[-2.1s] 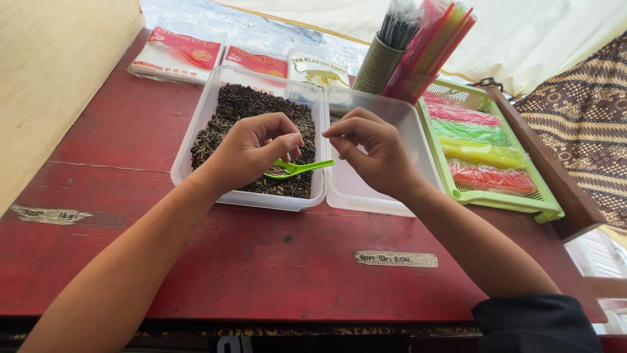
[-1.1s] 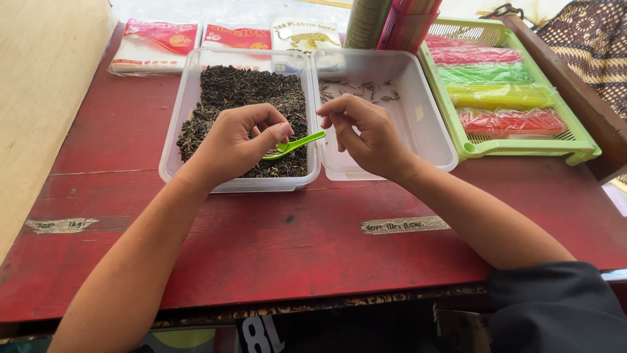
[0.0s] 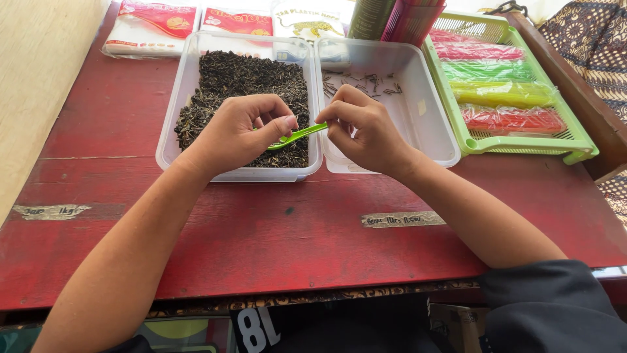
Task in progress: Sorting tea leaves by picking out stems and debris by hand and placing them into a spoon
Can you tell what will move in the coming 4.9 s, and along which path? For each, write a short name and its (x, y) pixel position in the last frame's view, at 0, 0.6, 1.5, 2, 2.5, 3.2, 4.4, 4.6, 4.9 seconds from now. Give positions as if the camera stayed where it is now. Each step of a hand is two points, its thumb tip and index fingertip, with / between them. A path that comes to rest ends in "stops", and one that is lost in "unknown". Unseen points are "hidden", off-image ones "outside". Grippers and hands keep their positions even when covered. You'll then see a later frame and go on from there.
left hand: (291, 123)/(291, 132) (302, 136)/(292, 138) (304, 137)/(296, 137) (302, 142)/(305, 118) (302, 141)/(302, 125) (278, 99)/(281, 95) (213, 61)/(212, 75) (208, 59)/(208, 73) (208, 60)/(208, 72)
right hand: (330, 119)/(319, 124) (317, 131)/(308, 130) (317, 130)/(314, 132) (329, 119)/(333, 120) (330, 118)/(333, 120) (332, 114)/(338, 121) stops

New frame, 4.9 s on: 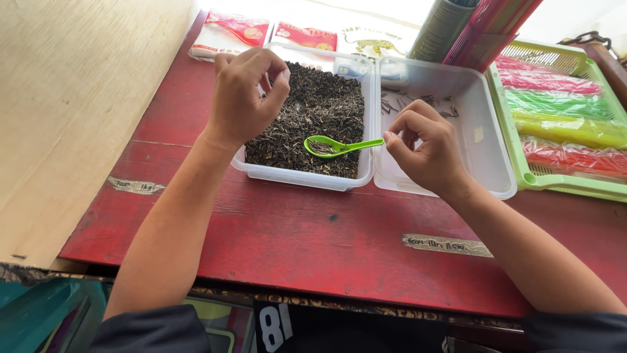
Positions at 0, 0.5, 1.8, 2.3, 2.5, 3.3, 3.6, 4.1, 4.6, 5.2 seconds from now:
left hand: (283, 76)/(281, 86) (287, 78)/(284, 90) (300, 86)/(304, 92) (304, 64)/(303, 66) (303, 63)/(303, 65) (304, 52)/(299, 72) (304, 50)/(298, 72) (304, 52)/(299, 74) (307, 54)/(294, 75) (308, 58)/(285, 76)
right hand: (388, 134)/(393, 143) (389, 135)/(394, 143) (402, 111)/(405, 106) (344, 70)/(338, 53) (339, 71)/(334, 49) (342, 75)/(333, 50) (341, 73)/(335, 50) (335, 62)/(336, 51) (335, 57)/(334, 49) (343, 36)/(343, 32)

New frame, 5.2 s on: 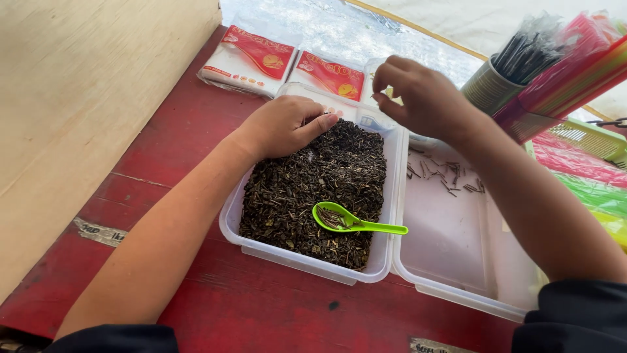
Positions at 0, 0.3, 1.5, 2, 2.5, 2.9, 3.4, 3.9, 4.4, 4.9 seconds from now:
left hand: (336, 119)/(306, 131) (339, 126)/(311, 133) (372, 173)/(357, 171) (371, 173)/(355, 170) (362, 153)/(348, 154) (361, 153)/(348, 153) (362, 162)/(350, 159) (358, 162)/(346, 163) (355, 155)/(340, 160) (356, 156)/(345, 158)
right hand: (378, 97)/(380, 94) (388, 150)/(392, 147) (411, 234)/(413, 237) (402, 240)/(404, 241) (405, 242)/(408, 245) (408, 241)/(413, 247) (402, 251)/(408, 254) (401, 195)/(403, 193) (371, 181)/(379, 178) (382, 183)/(390, 179)

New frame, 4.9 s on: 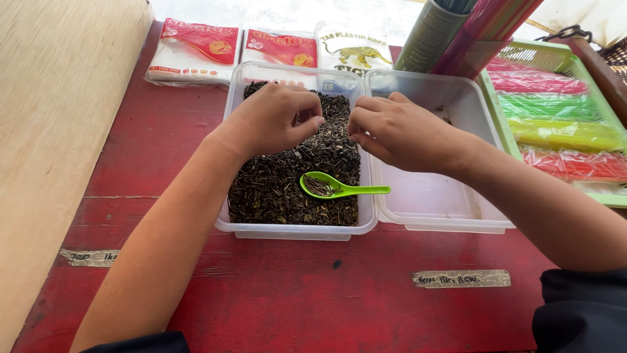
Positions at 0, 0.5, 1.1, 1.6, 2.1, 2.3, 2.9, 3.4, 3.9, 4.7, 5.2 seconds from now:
thin dark tea stem: hidden hidden hidden hidden hidden hidden hidden hidden (379, 166) (384, 182) (383, 185)
left hand: (322, 119)/(312, 123) (339, 134)/(334, 135) (340, 129)/(329, 131) (345, 139)/(337, 146) (347, 156)/(335, 159) (347, 156)/(338, 158) (325, 161)/(329, 160) (331, 158)/(328, 158) (371, 170)/(366, 167) (373, 180)/(366, 178) (368, 180)/(365, 180)
right hand: (353, 139)/(359, 134) (347, 131)/(357, 128) (349, 133)/(353, 130) (384, 170)/(391, 171) (397, 184)/(401, 187) (392, 186)/(397, 186) (401, 186)/(407, 183) (405, 185)/(412, 182) (394, 178)/(394, 165) (397, 181)/(399, 179) (395, 183)/(401, 183)

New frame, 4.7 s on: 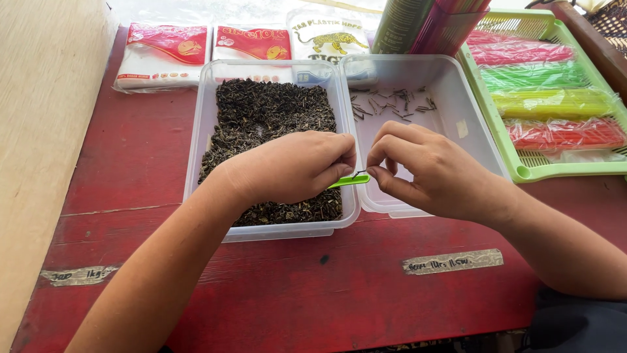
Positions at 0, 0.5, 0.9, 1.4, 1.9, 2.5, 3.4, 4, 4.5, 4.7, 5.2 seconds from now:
left hand: (349, 171)/(343, 170) (344, 172)/(341, 172) (348, 179)/(337, 171) (313, 156)/(305, 153) (293, 160)/(298, 165) (294, 158)/(293, 166) (295, 160)/(293, 165) (295, 160)/(292, 165) (295, 163)/(292, 163) (297, 162)/(294, 160) (305, 162)/(300, 157)

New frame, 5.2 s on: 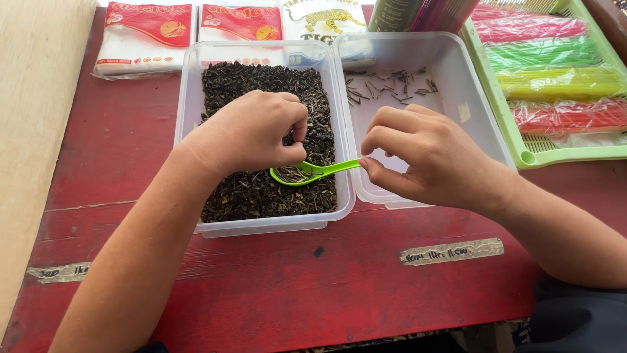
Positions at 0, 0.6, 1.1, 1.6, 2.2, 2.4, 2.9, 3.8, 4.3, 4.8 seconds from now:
green plastic spoon: (315, 173) (322, 169) (339, 168) (319, 172) (313, 171) stops
left hand: (297, 150)/(292, 145) (346, 171)/(341, 158) (341, 152)/(344, 132) (335, 141)/(335, 126) (259, 101)/(258, 96) (263, 134)/(260, 121) (264, 142)/(263, 130) (257, 140)/(255, 151) (257, 143)/(252, 155) (256, 134)/(257, 139)
right hand: (362, 160)/(370, 157) (355, 160)/(357, 156) (365, 157)/(373, 158) (362, 163)/(369, 160) (326, 124)/(326, 123) (297, 109)/(290, 107) (286, 123)/(275, 121) (289, 132)/(290, 132) (290, 136)/(292, 136) (285, 134)/(289, 135)

